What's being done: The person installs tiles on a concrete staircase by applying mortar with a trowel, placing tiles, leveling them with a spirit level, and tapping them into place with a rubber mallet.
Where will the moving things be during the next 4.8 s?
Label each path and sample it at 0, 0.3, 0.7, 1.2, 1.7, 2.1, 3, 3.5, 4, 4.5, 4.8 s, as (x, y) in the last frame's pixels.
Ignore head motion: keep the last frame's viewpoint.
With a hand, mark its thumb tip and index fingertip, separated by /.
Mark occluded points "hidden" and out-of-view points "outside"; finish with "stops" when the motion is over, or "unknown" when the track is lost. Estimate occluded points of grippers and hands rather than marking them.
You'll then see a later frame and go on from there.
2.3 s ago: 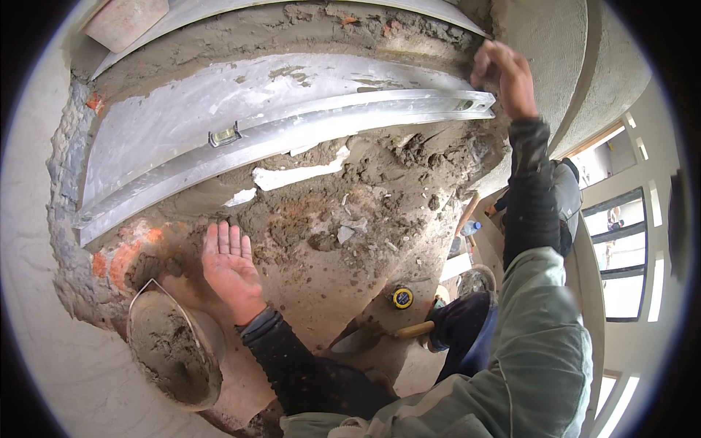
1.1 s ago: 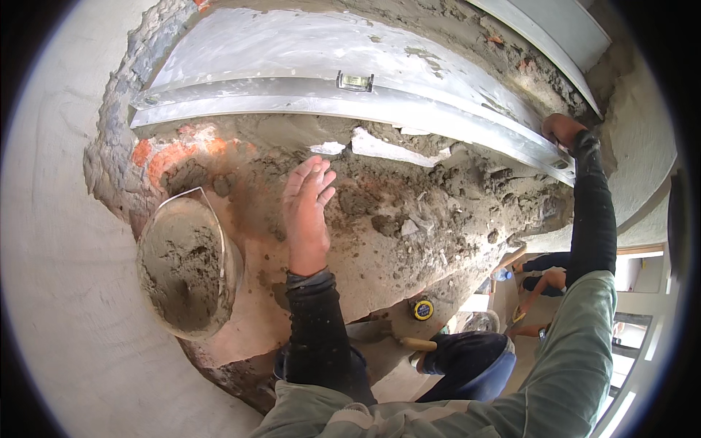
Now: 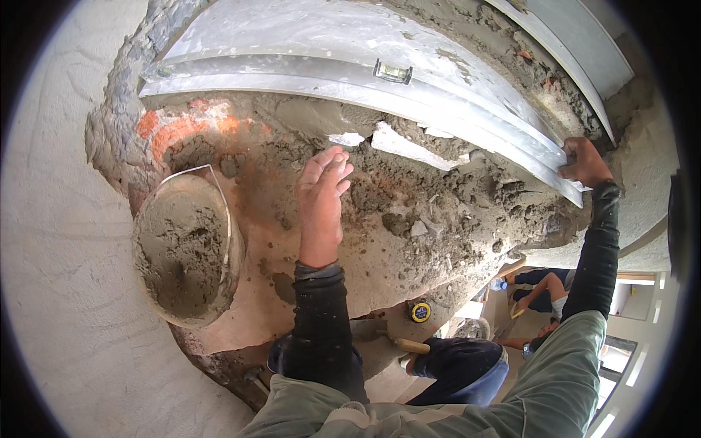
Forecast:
rubber mallet with wooden handle: (510, 267) (510, 267) (510, 267) (510, 267) (510, 267) (510, 267) (510, 267) (512, 264) (543, 321) (616, 84) hidden
left hand: (335, 157)/(336, 149) (334, 157)/(335, 149) (333, 157)/(334, 149) (335, 156)/(335, 148) (335, 155)/(335, 147) (328, 152)/(330, 143) (335, 168)/(321, 155) (313, 156)/(298, 142) (224, 57)/(205, 47) (264, 48)/(244, 45) (265, 51)/(247, 45)
right hand: (566, 174)/(577, 160) (566, 173)/(577, 160) (569, 172)/(578, 158) (569, 172)/(577, 158) (566, 175)/(572, 161) (584, 160)/(586, 143) (476, 291)/(475, 294) (521, 264)/(507, 258) (547, 339)/(537, 326) (613, 231)/(588, 204) outside

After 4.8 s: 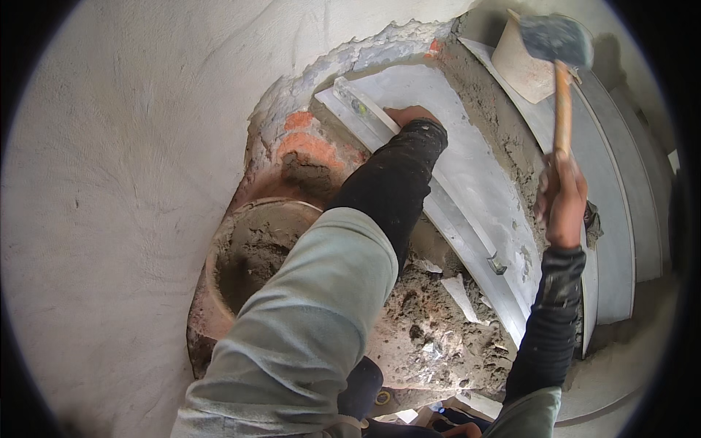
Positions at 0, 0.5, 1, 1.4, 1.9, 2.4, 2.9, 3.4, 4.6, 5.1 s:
rubber mallet with wooden handle: (562, 93) (422, 88) (457, 50) (478, 41) (427, 85) (423, 89) (526, 103) (405, 372) (490, 77) (442, 102)
left hand: (428, 154)/(417, 132) (431, 156)/(418, 127) (433, 155)/(419, 128) (434, 153)/(420, 127) (431, 152)/(417, 128) (432, 155)/(416, 128) (431, 154)/(414, 128) (419, 151)/(403, 121) (421, 147)/(405, 122) (425, 147)/(410, 124)
right hand: (557, 154)/(547, 162) (446, 108)/(446, 114) (477, 90)/(472, 90) (482, 79)/(474, 83) (460, 103)/(456, 106) (453, 103)/(455, 109) (541, 159)/(536, 170) (400, 407)/(405, 406) (478, 108)/(487, 111) (476, 110)/(486, 112)

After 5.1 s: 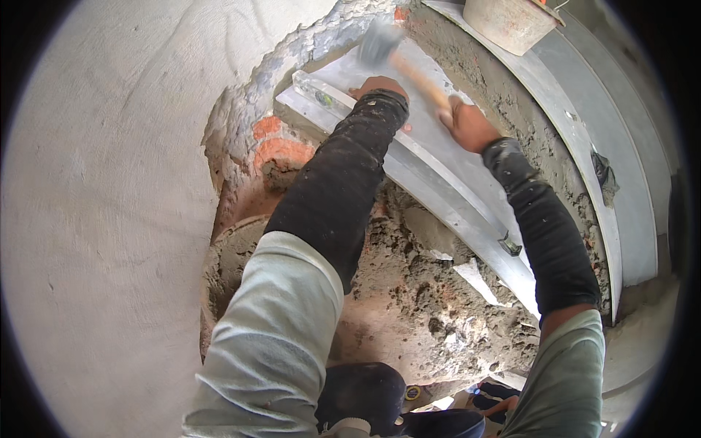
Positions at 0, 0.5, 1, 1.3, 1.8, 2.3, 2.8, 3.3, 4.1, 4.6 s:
rubber mallet with wooden handle: (407, 71) (456, 35) (632, 197) (618, 183) (408, 74) (430, 39) (468, 16) (440, 34) (509, 373) (430, 360)
left hand: (400, 126)/(378, 103) (395, 128)/(372, 107) (393, 127)/(370, 100) (392, 128)/(370, 98) (398, 125)/(377, 103) (398, 124)/(374, 101) (400, 124)/(378, 104) (405, 128)/(383, 105) (396, 124)/(375, 103) (387, 123)/(365, 96)
right hand: (447, 72)/(460, 71) (453, 66)/(465, 69) (655, 159)/(653, 172) (634, 125)/(631, 140) (430, 67)/(441, 64) (442, 51)/(450, 57) (454, 39)/(465, 50) (445, 84)/(454, 78) (466, 366)/(469, 354) (418, 395)/(419, 392)

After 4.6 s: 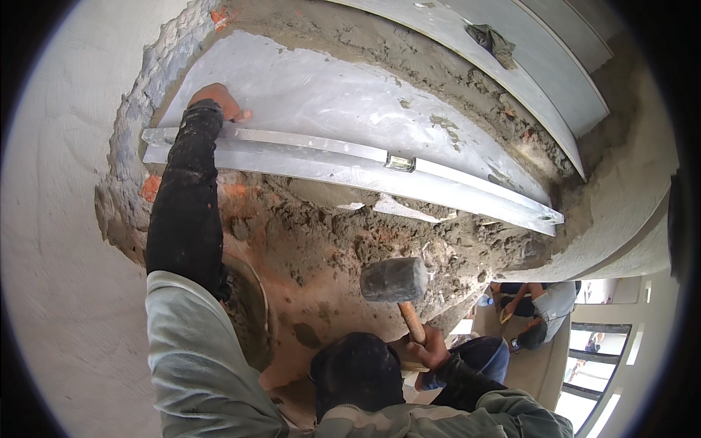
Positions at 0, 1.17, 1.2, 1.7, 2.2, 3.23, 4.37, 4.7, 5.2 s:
long aluminium spirit level: (399, 169) (399, 169) (399, 169) (399, 169) (399, 169) (399, 169) (383, 165) (374, 167) (403, 184)
rubber mallet with wooden handle: (405, 307) (217, 28) (226, 9) outside (227, 50) (390, 307) (375, 301) stops
left hand: (245, 117)/(217, 106) (257, 113)/(229, 103) (255, 113)/(228, 104) (252, 113)/(228, 107) (257, 112)/(231, 103) (245, 117)/(214, 103) (353, 166)/(360, 138) (354, 171)/(358, 150) (391, 219)/(390, 175)
right hand: (410, 344)/(412, 340) (239, 42)/(262, 46) (232, 27)/(256, 38) outside/(251, 13) (253, 69)/(270, 61) (415, 326)/(425, 316) (442, 323)/(450, 308) (432, 328)/(439, 311) (427, 338)/(433, 322)

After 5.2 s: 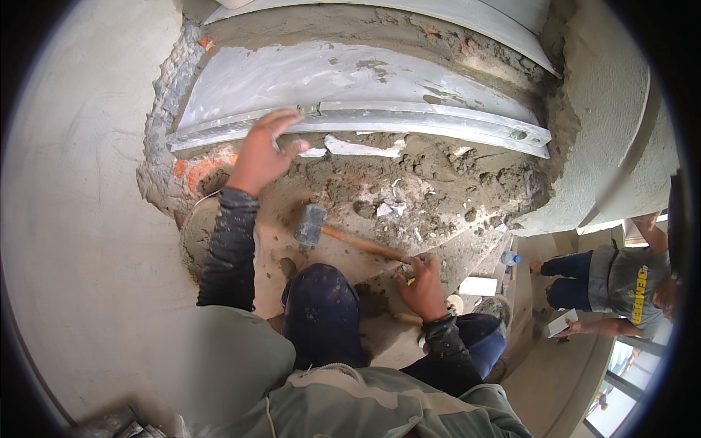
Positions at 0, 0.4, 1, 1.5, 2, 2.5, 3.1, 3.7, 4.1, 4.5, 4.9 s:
long aluminium spirit level: (310, 116) (310, 116) (310, 116) (310, 116) (310, 116) (316, 111) (333, 53) stops
left hand: (308, 147)/(301, 114) (357, 296)/(357, 275) (355, 265)/(351, 245) (362, 269)/(357, 246) (362, 262)/(362, 247) (366, 264)/(362, 247) (366, 264)/(364, 249) (366, 266)/(363, 253) stops
right hand: (400, 277)/(407, 260) (398, 278)/(403, 263) (389, 277)/(395, 263) (397, 274)/(401, 263) (412, 166)/(418, 144) (388, 111)/(392, 95) (394, 64)/(398, 52) (398, 59)/(400, 46) stops

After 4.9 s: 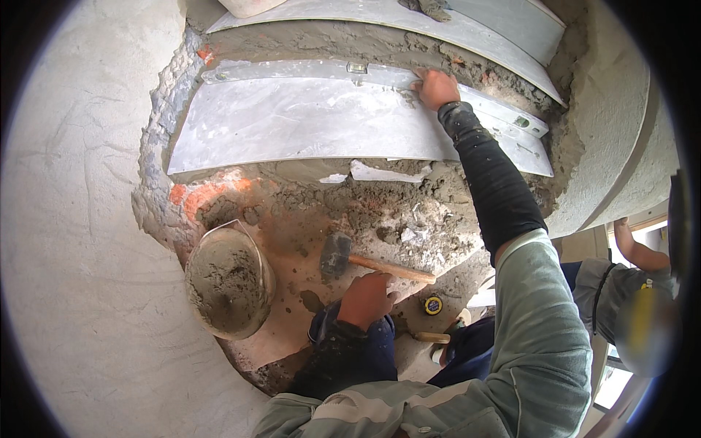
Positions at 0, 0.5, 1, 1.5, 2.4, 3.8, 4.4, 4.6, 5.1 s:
long aluminium spirit level: (357, 73) (358, 74) (417, 171) (452, 352) outside (426, 19) hidden hidden hidden
left hand: (395, 294)/(391, 281) (395, 294)/(390, 282) (398, 265)/(371, 220) (96, 148)/(134, 111) (470, 288)/(470, 280) (463, 254)/(462, 247) (402, 230)/(393, 207) (406, 243)/(402, 222) (432, 284)/(435, 271)
right hand: (414, 85)/(415, 71) (416, 86)/(419, 77) (497, 225)/(496, 218) (493, 364)/(502, 346) outside/(545, 6) (436, 30)/(435, 18) (481, 291)/(480, 288) (500, 286)/(502, 286) (485, 303)/(499, 291)

